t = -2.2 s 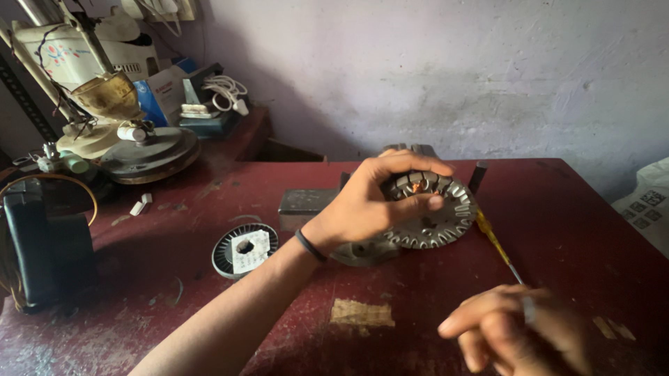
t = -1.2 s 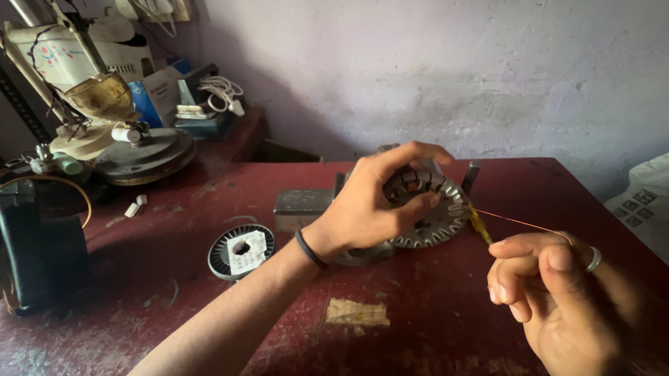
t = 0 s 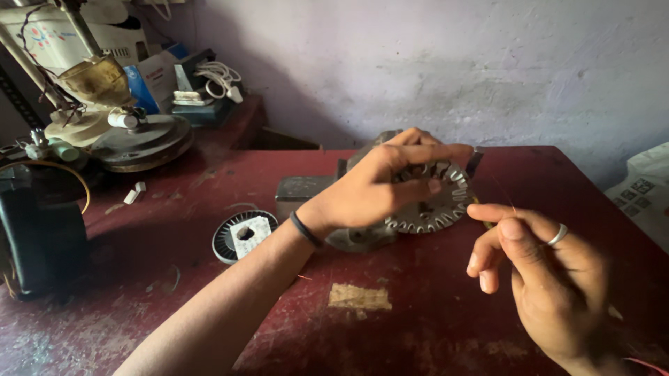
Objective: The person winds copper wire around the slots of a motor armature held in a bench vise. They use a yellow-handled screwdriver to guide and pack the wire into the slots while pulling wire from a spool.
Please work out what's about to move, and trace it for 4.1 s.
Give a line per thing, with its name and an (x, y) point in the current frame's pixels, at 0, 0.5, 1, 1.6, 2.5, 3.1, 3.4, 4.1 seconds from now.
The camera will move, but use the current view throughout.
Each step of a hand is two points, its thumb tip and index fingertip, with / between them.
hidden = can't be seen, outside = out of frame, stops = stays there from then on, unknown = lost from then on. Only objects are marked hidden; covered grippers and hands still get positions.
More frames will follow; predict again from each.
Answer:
strand of copper wire: (510, 203) hidden hidden (457, 215) (449, 227) (440, 236) hidden hidden
left hand: (440, 188)/(471, 150) (416, 160)/(453, 130) (440, 153)/(472, 138) (428, 134)/(457, 147) (419, 138)/(442, 146) (435, 183)/(434, 167) (435, 200)/(434, 168) (387, 188)/(376, 194)
right hand: (512, 229)/(479, 214) (490, 223)/(454, 228) (464, 235)/(441, 246) (460, 239)/(435, 244) (456, 249)/(429, 251) (447, 258)/(421, 262) (428, 280)/(407, 289) (394, 310)/(381, 323)

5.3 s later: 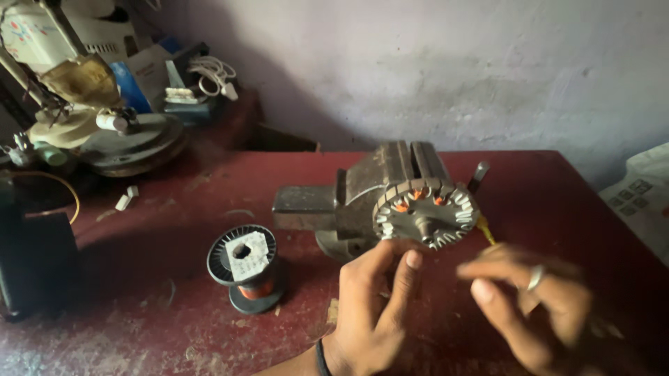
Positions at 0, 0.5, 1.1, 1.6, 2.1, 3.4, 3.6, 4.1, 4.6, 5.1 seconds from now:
strand of copper wire: hidden hidden (427, 234) (431, 241) (414, 249) (447, 260) (449, 260) (456, 265) (457, 267) (460, 271)
left hand: (416, 255)/(426, 254) (436, 278)/(448, 252) (423, 273)/(438, 253) (418, 275)/(435, 257) (412, 266)/(433, 252) (439, 321)/(449, 327) (445, 325)/(448, 330) (456, 340)/(450, 343) (449, 343)/(458, 339) (455, 349)/(458, 344)
right hand: (477, 288)/(466, 272) (443, 216)/(437, 196) (444, 180)/(443, 179) (448, 160)/(441, 167) (454, 137)/(436, 144) (433, 168)/(411, 154) (443, 161)/(420, 149) (441, 177)/(420, 162) (436, 176)/(424, 161) (454, 181)/(430, 152)

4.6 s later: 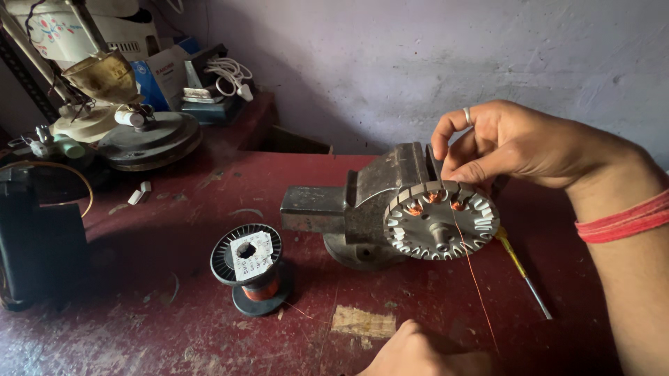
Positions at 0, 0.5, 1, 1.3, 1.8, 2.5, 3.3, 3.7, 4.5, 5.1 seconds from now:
strand of copper wire: (474, 278) (476, 282) (475, 281) (463, 263) (465, 274) (467, 264) (465, 229) (465, 229) (464, 228) (458, 239)
left hand: (463, 359)/(473, 356) (470, 367)/(473, 361) (474, 375)/(472, 367) (480, 331)/(462, 313) (482, 336)/(455, 347) (465, 330)/(464, 264) (456, 307)/(462, 263) (459, 308)/(459, 277) (463, 295)/(446, 316) (463, 294)/(443, 315)
right hand: (453, 179)/(440, 164) (473, 185)/(447, 154) (450, 217)/(447, 175) (451, 220)/(435, 172) (464, 220)/(453, 189) (498, 225)/(491, 218) (473, 178)/(473, 177) (472, 178)/(472, 181) (499, 193)/(481, 183) (471, 175)/(466, 183)

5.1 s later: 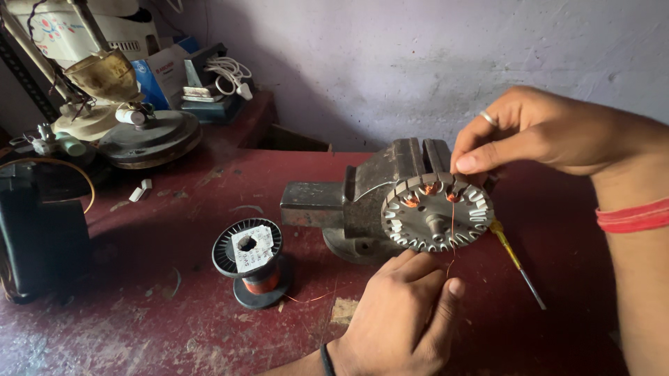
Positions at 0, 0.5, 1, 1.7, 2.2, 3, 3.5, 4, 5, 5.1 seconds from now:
strand of copper wire: (454, 232) (455, 244) (462, 264) (462, 277) (463, 277) (318, 275) (462, 239) (457, 234) (457, 253) (454, 256)
left hand: (458, 285)/(438, 307) (469, 306)/(446, 323) (478, 329)/(450, 340) (476, 344)/(446, 363) (481, 350)/(446, 360) (461, 314)/(463, 240) (464, 312)/(467, 239) (461, 305)/(461, 227) (449, 305)/(445, 292) (454, 297)/(440, 298)
right hand: (466, 169)/(461, 177) (450, 178)/(443, 186) (446, 178)/(441, 188) (469, 179)/(448, 175) (477, 224)/(461, 206) (499, 217)/(496, 209) (469, 181)/(471, 183) (461, 172)/(464, 181) (458, 172)/(455, 186) (454, 165)/(452, 179)

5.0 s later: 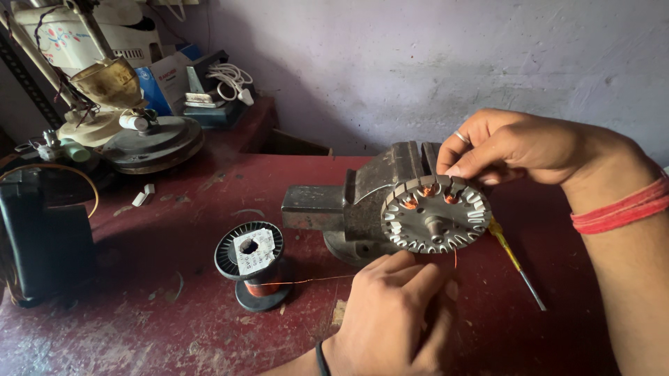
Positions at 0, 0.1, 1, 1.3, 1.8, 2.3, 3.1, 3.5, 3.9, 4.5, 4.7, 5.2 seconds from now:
black spool of copper wire: (254, 266) (254, 266) (254, 266) (254, 266) (254, 266) (254, 266) (254, 266) (254, 266) (254, 266) (227, 231) (254, 212) (190, 187)
strand of copper wire: (456, 256) (453, 258) (440, 229) (445, 227) (450, 257) (452, 262) (456, 249) (446, 228) (441, 259) (443, 244) (443, 264) (431, 274)
left hand: (448, 307)/(444, 294) (453, 299)/(439, 300) (442, 259)/(438, 287) (448, 259)/(442, 294) (459, 291)/(441, 317) (458, 299)/(441, 320) (458, 296)/(430, 313) (461, 332)/(436, 321) (299, 237)/(289, 212) (190, 203)/(268, 165) (232, 201)/(266, 161) (121, 144)/(186, 91)
right hand: (456, 175)/(454, 189) (452, 169)/(451, 182) (462, 209)/(455, 185) (461, 210)/(453, 189) (456, 211)/(451, 191) (452, 211)/(453, 192) (463, 210)/(459, 170) (445, 265)/(444, 248) (418, 319)/(427, 320) (393, 350)/(422, 363) (399, 351)/(431, 365) (392, 371)/(444, 374)

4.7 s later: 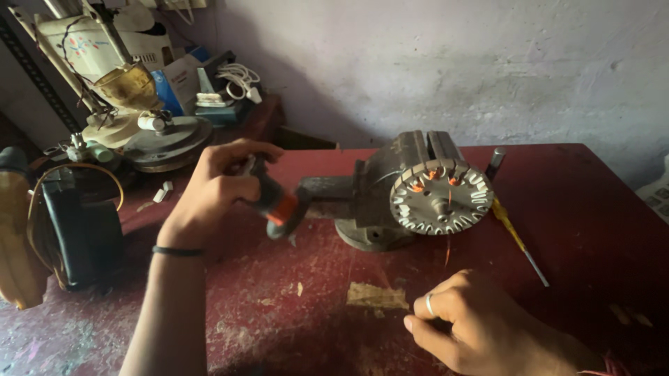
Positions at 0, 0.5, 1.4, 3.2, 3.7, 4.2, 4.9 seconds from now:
black spool of copper wire: (270, 201) (213, 177) (217, 172) (195, 187) (322, 298) (333, 269) (358, 303)
strand of copper wire: (448, 245) (438, 256) (452, 245) hidden (461, 259) (455, 255) (442, 273)
left hand: (249, 191)/(278, 153) (150, 140)/(205, 89) (186, 137)/(216, 102) (217, 78)/(244, 79) (372, 260)/(373, 258) (361, 236)/(377, 219) (424, 218)/(397, 231)
right hand: (408, 327)/(439, 339) (402, 346)/(452, 348) (434, 342)/(473, 365) unknown

